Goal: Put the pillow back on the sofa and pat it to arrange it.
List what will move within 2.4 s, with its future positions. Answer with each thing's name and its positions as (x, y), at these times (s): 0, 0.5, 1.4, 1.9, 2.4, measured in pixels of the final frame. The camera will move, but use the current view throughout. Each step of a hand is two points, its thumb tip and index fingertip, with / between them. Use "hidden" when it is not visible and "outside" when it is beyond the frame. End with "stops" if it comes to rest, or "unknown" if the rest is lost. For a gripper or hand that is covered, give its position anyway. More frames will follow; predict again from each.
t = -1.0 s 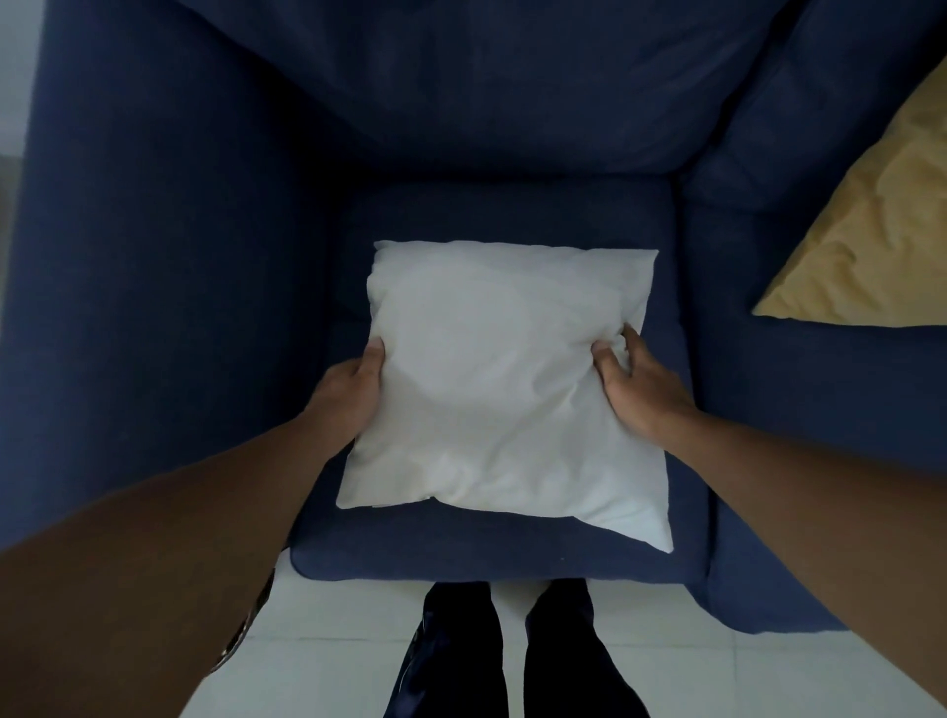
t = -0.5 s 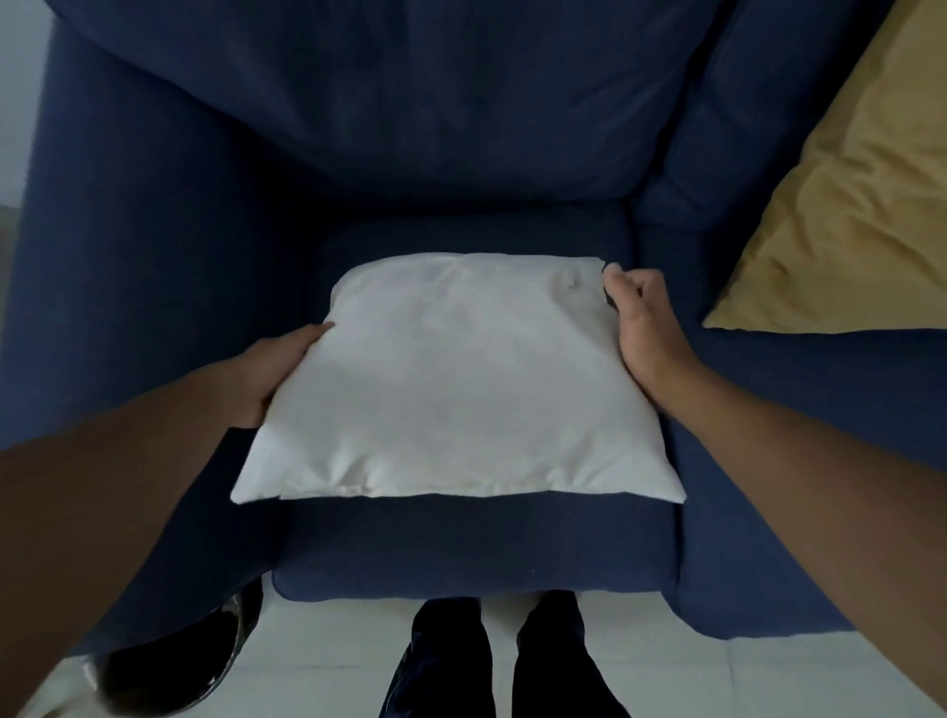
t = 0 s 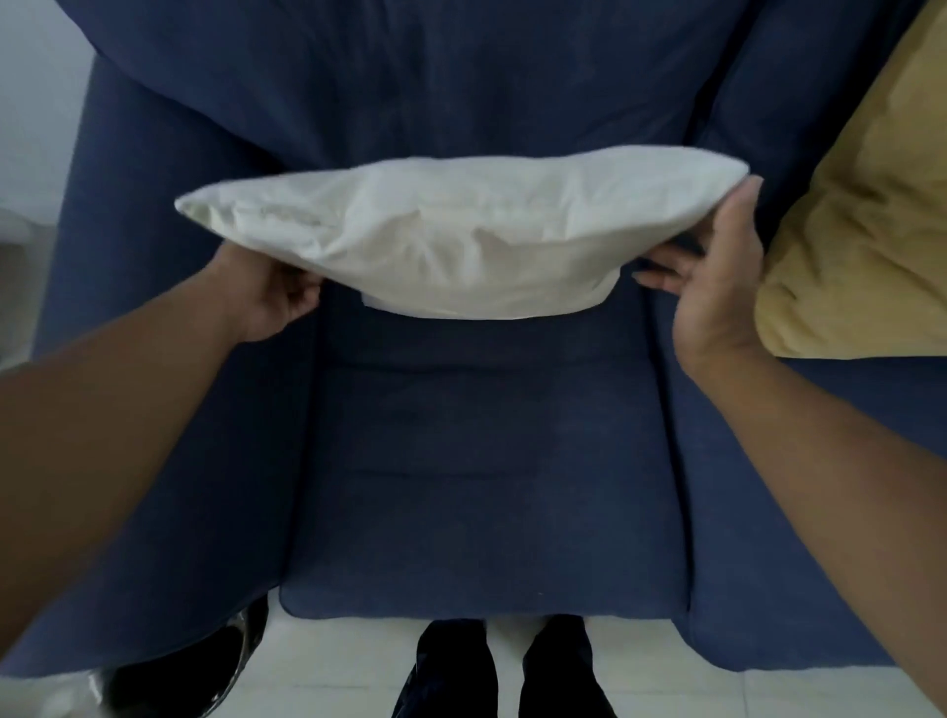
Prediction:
white square pillow: (473, 234) (475, 153) (482, 136) (483, 144) (489, 142)
left hand: (295, 228)/(316, 230) (341, 110)/(334, 103) (443, 125)/(430, 31) (394, 88)/(357, 4) (453, 178)/(467, 88)
right hand: (749, 174)/(674, 175) (593, 119)/(612, 92) (550, 137)/(551, 17) (570, 121)/(627, 3) (533, 174)/(545, 65)

